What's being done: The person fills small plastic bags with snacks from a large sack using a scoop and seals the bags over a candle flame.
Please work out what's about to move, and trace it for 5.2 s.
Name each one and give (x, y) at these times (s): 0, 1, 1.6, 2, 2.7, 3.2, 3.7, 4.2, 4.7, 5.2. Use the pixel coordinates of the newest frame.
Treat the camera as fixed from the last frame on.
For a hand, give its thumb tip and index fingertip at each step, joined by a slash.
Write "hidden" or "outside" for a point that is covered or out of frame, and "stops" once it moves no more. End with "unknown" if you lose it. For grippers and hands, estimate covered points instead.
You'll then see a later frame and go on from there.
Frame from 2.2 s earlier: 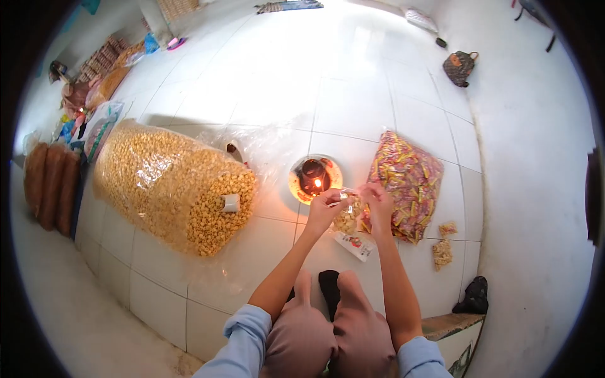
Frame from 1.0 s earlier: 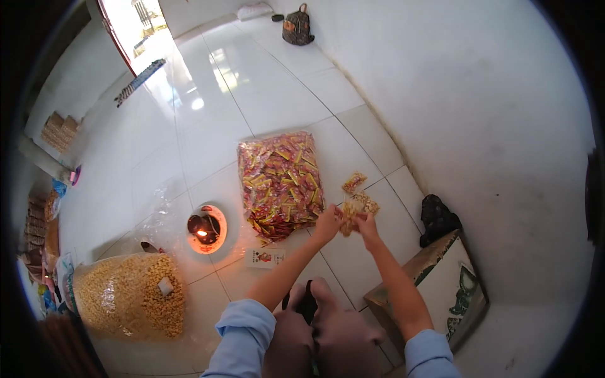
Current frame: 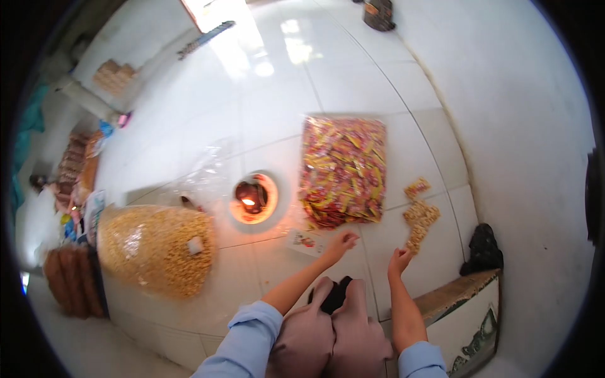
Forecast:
small clear plastic bag: hidden (273, 235) (281, 236) (274, 230) (210, 240) (185, 251) (193, 249) (185, 244) (190, 246) (197, 239)
left hand: (354, 239)/(356, 237) (262, 238)/(265, 233) (283, 239)/(281, 238) (269, 232)/(267, 232) (194, 249)/(196, 247) (190, 256)/(187, 252) (193, 249)/(192, 251) (187, 248)/(186, 250) (188, 247)/(184, 242) (204, 259)/(193, 236)
right hand: (398, 249)/(403, 252) (287, 239)/(287, 231) (286, 235)/(272, 224) (283, 228)/(276, 221) (225, 228)/(224, 225) (186, 248)/(181, 244) (193, 244)/(192, 239) (185, 242)/(184, 238) (191, 243)/(191, 240) (194, 231)/(192, 230)

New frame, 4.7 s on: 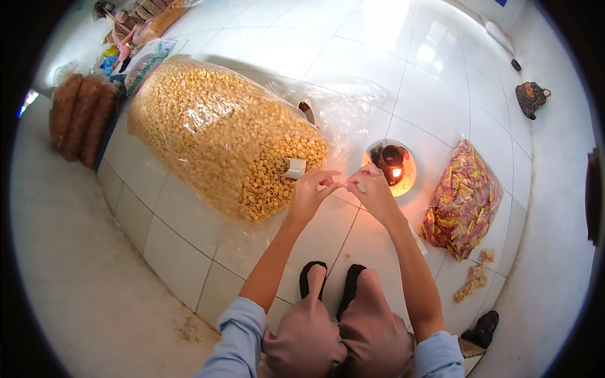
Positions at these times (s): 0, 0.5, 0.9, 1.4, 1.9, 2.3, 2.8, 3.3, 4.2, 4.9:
small clear plastic bag: (342, 186) (357, 184) (353, 181) (340, 183) (333, 183) (294, 181) (256, 192) (256, 183) (263, 169) (261, 164)
white plastic scoop: (295, 168) (295, 168) (295, 168) (295, 168) (295, 168) (295, 168) (291, 168) (290, 155) (298, 155) (291, 146)
left hand: (337, 185)/(336, 176) (348, 213)/(343, 173) (346, 197)/(344, 166) (345, 190)/(338, 167) (338, 187)/(331, 176) (302, 188)/(291, 184) (265, 185)/(259, 187) (269, 180)/(256, 172) (268, 170)/(258, 157) (269, 166)/(257, 153)
right hand: (350, 185)/(350, 179) (371, 177)/(362, 171) (366, 183)/(354, 179) (347, 181)/(342, 173) (334, 184)/(332, 178) (295, 178)/(293, 176) (292, 182)/(292, 157) (295, 169)/(296, 143) (311, 164)/(299, 137) (304, 156)/(294, 128)

